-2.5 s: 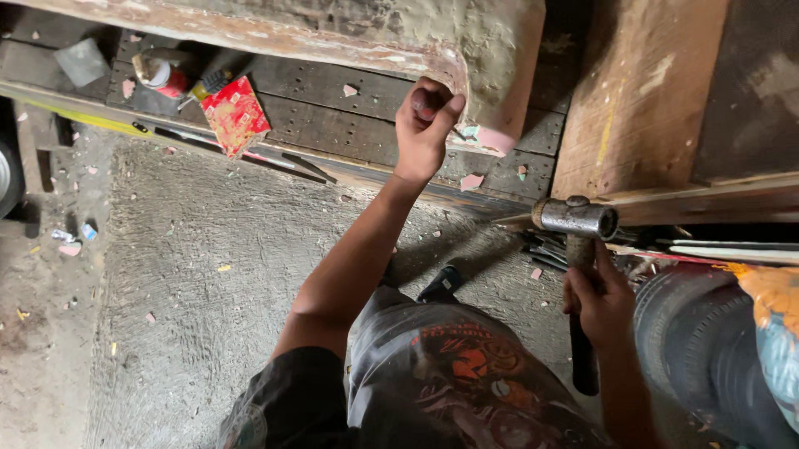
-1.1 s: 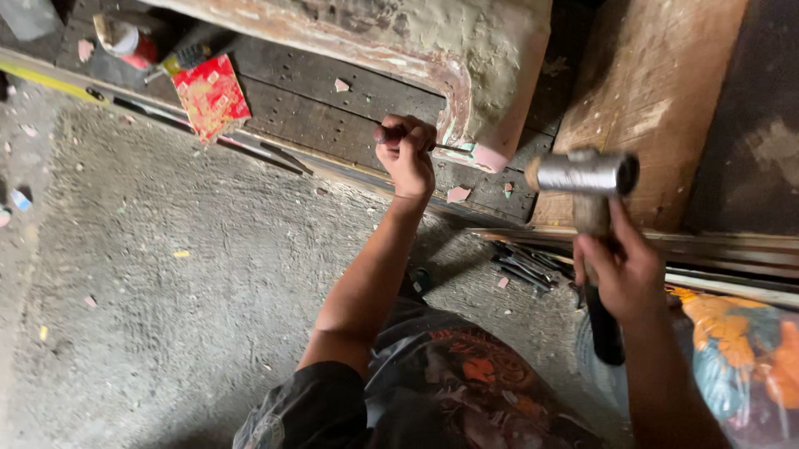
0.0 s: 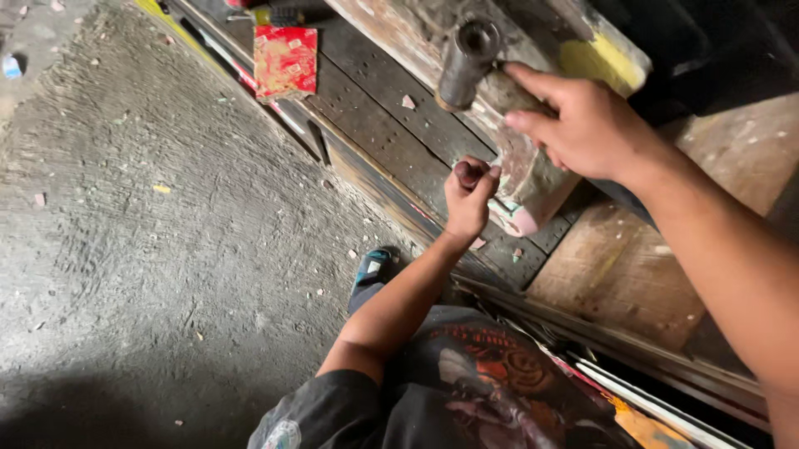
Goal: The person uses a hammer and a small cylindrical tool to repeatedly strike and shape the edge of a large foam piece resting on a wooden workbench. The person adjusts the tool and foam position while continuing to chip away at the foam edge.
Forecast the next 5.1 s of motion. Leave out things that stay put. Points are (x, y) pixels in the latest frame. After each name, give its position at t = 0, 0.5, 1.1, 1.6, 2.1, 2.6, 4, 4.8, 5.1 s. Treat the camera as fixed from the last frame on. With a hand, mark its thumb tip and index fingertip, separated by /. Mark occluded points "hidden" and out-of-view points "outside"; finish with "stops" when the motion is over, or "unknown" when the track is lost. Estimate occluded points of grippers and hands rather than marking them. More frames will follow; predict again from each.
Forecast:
metal-headed hammer with black grip: (506, 94) (569, 139) (618, 202) (612, 173) (612, 169) (660, 220) (608, 365) (590, 367) (564, 376)
screwdriver with dark red handle: (477, 182) (484, 179) (488, 179) (516, 175) (504, 166) (493, 178) (523, 287) (504, 283) (510, 286)
left hand: (496, 165)/(487, 172) (507, 172)/(496, 177) (510, 174)/(499, 177) (544, 168)/(531, 172) (529, 159)/(516, 160) (518, 180)/(506, 179) (524, 322)/(522, 311) (501, 320)/(500, 309) (507, 320)/(507, 312)
right hand: (511, 119)/(508, 63) (567, 174)/(572, 115) (613, 229)/(630, 177) (605, 203)/(629, 143) (592, 201)/(612, 144) (638, 250)/(642, 239) (589, 379)/(593, 377) (571, 379)/(574, 372) (549, 382)/(552, 378)

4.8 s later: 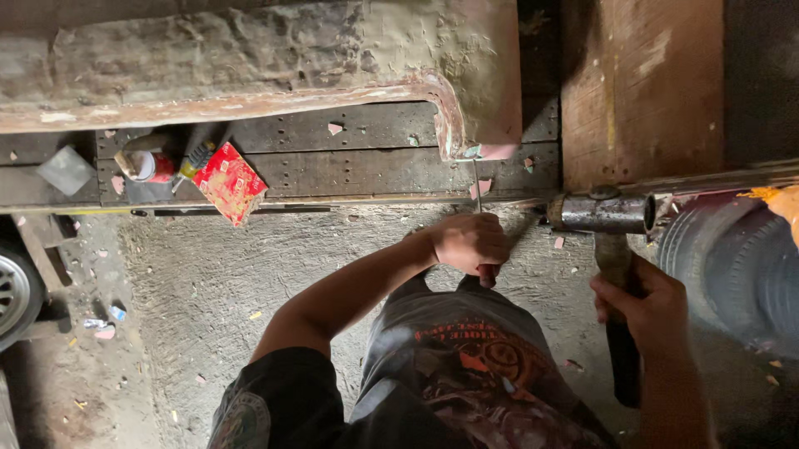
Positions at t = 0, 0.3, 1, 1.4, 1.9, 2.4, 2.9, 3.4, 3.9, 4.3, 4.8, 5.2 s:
metal-headed hammer with black grip: (612, 256) (592, 282) (541, 317) (531, 320) (533, 312) (530, 313) (533, 318) (535, 315) (540, 295) (549, 318) (543, 310) (543, 298)
screwdriver with dark red handle: (482, 231) (487, 231) (475, 209) (479, 211) (473, 215) (472, 219) (475, 217) (476, 216) (473, 205) (471, 205) (474, 218) (478, 210)
left hand: (503, 265)/(492, 257) (506, 263)/(499, 257) (495, 240)/(485, 235) (498, 246)/(493, 240) (502, 246)/(492, 243) (493, 247)/(485, 242) (503, 247)/(489, 246) (498, 240)/(491, 238) (501, 233)/(491, 231) (488, 228)/(483, 226) (500, 233)/(493, 234) (503, 224)/(498, 231)
right hand: (598, 282)/(600, 270) (580, 297)/(583, 290) (530, 333)/(536, 322) (521, 353)/(532, 329) (524, 342)/(533, 321) (526, 346)/(538, 323) (529, 347)/(541, 320) (535, 342)/(548, 320) (532, 325)/(540, 303) (542, 328)/(544, 305) (530, 326)/(538, 310) (542, 313)/(540, 310)

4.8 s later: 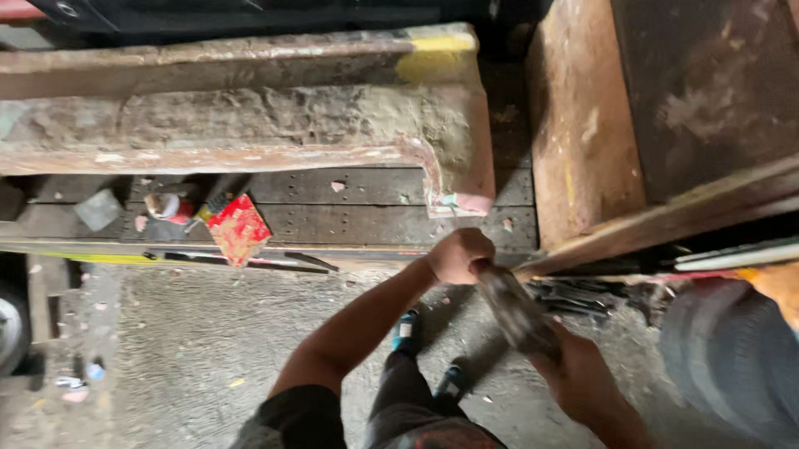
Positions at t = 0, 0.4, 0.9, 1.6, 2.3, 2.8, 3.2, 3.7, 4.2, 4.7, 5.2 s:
metal-headed hammer with black grip: (534, 332) (534, 320) (597, 297) (560, 312) (561, 348) (554, 319) (551, 310) (547, 305) (514, 367) (504, 386) (505, 370)
screwdriver with dark red handle: (468, 247) (472, 239) (481, 240) (474, 243) (460, 280) (456, 257) (456, 264) (454, 268) (455, 255) (451, 255) (448, 259)
left hand: (493, 262)/(486, 262) (495, 253)/(491, 259) (494, 245)/(495, 250) (494, 269)/(490, 261) (478, 298)/(479, 305) (475, 297)/(467, 285) (470, 301)/(464, 290) (470, 296)/(463, 288) (476, 295)/(465, 281) (471, 280)/(462, 274) (464, 282)/(456, 277)
right hand: (520, 346)/(530, 333) (533, 333)/(533, 334) (575, 316)/(576, 324) (546, 330)/(546, 335) (562, 359)/(550, 358) (554, 329)/(543, 338) (549, 319)/(542, 323) (543, 316)/(544, 328) (510, 376)/(514, 349) (507, 386)/(503, 362) (508, 378)/(502, 343)

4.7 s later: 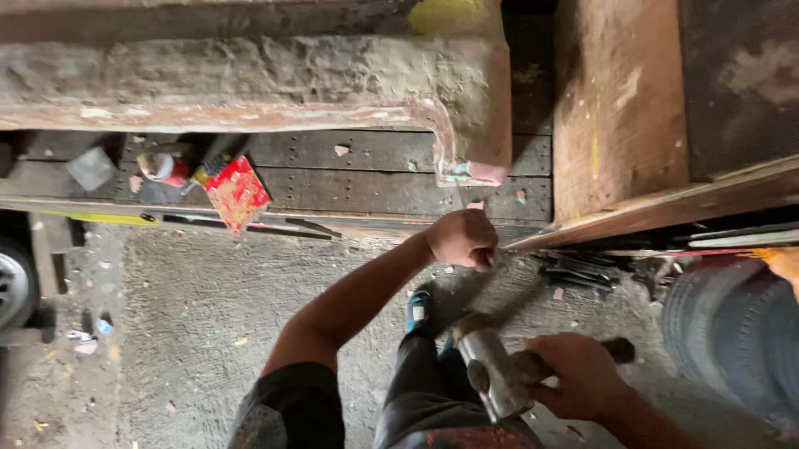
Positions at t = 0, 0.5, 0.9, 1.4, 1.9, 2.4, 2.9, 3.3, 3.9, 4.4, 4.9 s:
metal-headed hammer with black grip: (524, 365) (525, 349) (518, 314) (515, 315) (549, 306) (592, 284) (586, 242) (575, 220) (589, 198) (523, 191) (589, 204)
screwdriver with dark red handle: (471, 229) (467, 234) (464, 225) (460, 226) (472, 236) (446, 219) (431, 153) (432, 138) (432, 182) (443, 191) (411, 161)
left hand: (491, 256)/(482, 249) (482, 258)/(476, 252) (485, 254)/(482, 253) (476, 247)/(472, 244) (496, 257)/(491, 250) (465, 213)/(462, 225) (449, 145)/(438, 146) (456, 128)/(446, 128) (449, 174)/(445, 177) (474, 181)/(460, 182) (437, 160)/(430, 153)
right hand: (527, 365)/(524, 341) (528, 357)/(522, 321) (524, 345)/(521, 322) (523, 342)/(525, 319) (550, 327)/(550, 308) (591, 300)/(584, 307) (589, 250)/(576, 259) (577, 224)/(561, 232) (590, 203)/(583, 209) (526, 217)/(538, 201) (587, 215)/(586, 225)

